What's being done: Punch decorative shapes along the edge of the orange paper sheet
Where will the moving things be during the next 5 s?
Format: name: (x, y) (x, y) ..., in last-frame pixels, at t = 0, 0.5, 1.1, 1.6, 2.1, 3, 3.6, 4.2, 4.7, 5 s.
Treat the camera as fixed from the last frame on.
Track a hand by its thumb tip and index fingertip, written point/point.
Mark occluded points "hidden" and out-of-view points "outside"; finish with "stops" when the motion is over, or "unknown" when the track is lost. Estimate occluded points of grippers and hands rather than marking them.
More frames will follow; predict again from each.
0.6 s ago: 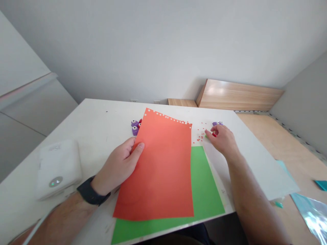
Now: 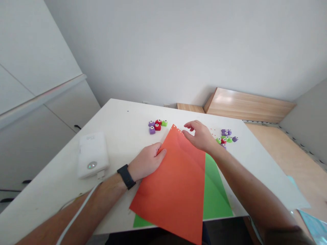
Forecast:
orange paper sheet: (175, 182) (173, 187) (175, 169) (176, 163) stops
green craft punch: (164, 123) (165, 123) (213, 130) (213, 136) (211, 134) (212, 134) (211, 134) (211, 135) (210, 134) (208, 135)
left hand: (168, 148)/(165, 156) (167, 151)/(163, 158) (166, 144)/(164, 149) (164, 141)/(162, 144) (164, 141)/(162, 144) (164, 141)/(161, 145) (164, 141)/(162, 144) (164, 141)/(161, 145) (166, 142)/(164, 143) (166, 142)/(164, 143)
right hand: (183, 131)/(184, 128) (167, 124)/(167, 121) (210, 130)/(211, 129) (213, 130)/(209, 135) (212, 131)/(209, 137) (213, 131)/(210, 138) (211, 132)/(209, 138) (212, 132)/(210, 138) (212, 132)/(208, 138) (209, 134)/(206, 139)

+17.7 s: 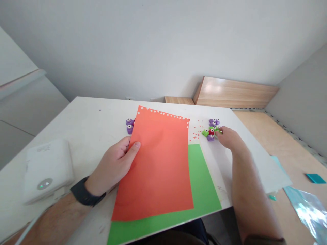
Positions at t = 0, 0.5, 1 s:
orange paper sheet: hidden (157, 167) (157, 182)
right hand: (217, 132)/(218, 131) (218, 123)/(220, 124) (148, 124)/(149, 119)

